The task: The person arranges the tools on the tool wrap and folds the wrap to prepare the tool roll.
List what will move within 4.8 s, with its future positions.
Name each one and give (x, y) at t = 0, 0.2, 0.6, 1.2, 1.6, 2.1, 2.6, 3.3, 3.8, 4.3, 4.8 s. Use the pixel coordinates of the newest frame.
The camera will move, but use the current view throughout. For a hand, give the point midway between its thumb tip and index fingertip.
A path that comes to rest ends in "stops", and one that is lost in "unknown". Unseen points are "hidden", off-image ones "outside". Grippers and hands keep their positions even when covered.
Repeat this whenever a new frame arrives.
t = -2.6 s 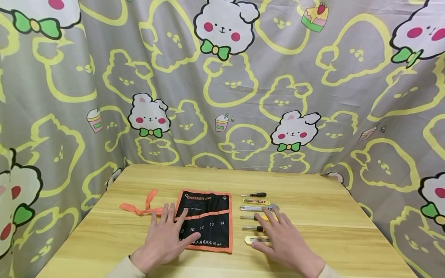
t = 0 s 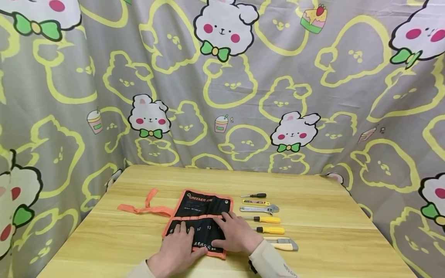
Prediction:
right hand: (212, 233) (210, 235) (210, 232) (214, 234) (214, 237) (211, 239) (212, 238) (212, 242) (209, 241) (211, 244) (213, 244)

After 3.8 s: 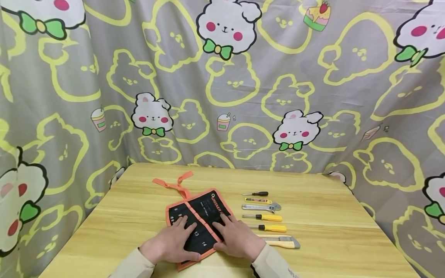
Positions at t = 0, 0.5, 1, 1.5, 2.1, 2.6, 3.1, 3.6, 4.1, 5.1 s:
large pale yellow utility knife: (280, 242) (280, 242) (280, 242) (280, 242) (280, 242) (280, 242) (273, 239) (273, 239) (274, 236) (259, 236)
left hand: (198, 242) (198, 241) (196, 238) (197, 235) (180, 232) (184, 234) (189, 241) (190, 241) unknown
right hand: (212, 238) (213, 241) (216, 242) (219, 239) (278, 229) (290, 243) (289, 246) (288, 245) (290, 242) (274, 239)

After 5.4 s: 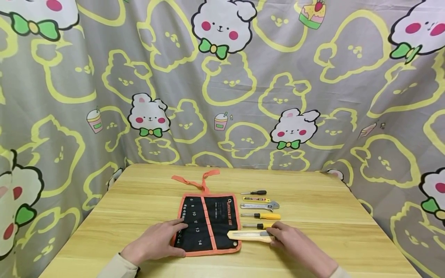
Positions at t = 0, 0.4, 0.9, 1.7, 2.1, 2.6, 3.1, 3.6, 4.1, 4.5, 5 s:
large pale yellow utility knife: (252, 236) (246, 238) (240, 239) (235, 240) (233, 240) (229, 241) stops
right hand: (268, 238) (262, 240) (257, 240) (252, 242) (248, 242) (242, 245) (250, 244) (250, 246) (248, 246) (245, 246) (243, 244)

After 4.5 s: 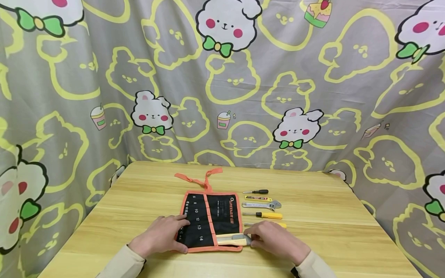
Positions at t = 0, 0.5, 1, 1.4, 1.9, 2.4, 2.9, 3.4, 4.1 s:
right hand: (247, 245) (245, 242) (243, 242) (239, 244) (236, 246) (233, 246) (233, 247) (232, 247) (229, 247)

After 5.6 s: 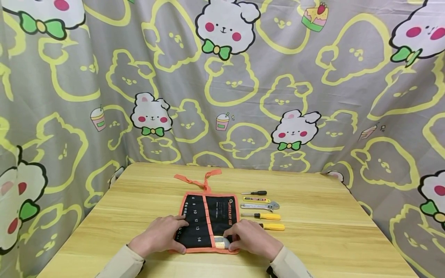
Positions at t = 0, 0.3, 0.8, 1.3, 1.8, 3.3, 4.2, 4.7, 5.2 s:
right hand: (224, 246) (224, 246) (223, 245) (222, 245) (223, 245) (269, 224) (272, 230) (273, 229) (269, 227)

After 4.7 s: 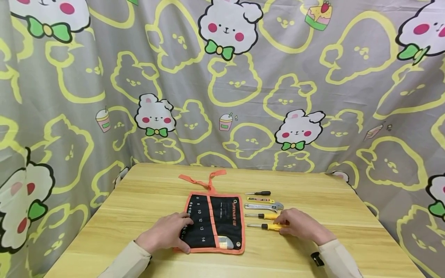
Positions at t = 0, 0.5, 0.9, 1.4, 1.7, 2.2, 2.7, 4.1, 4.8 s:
yellow-handled screwdriver: (270, 227) (266, 224) (260, 224) (248, 223) (243, 222) (241, 225) (238, 226) (232, 230) (232, 230)
right hand: (277, 230) (273, 228) (267, 228) (255, 227) (250, 226) (247, 228) (244, 230) (237, 234) (245, 234)

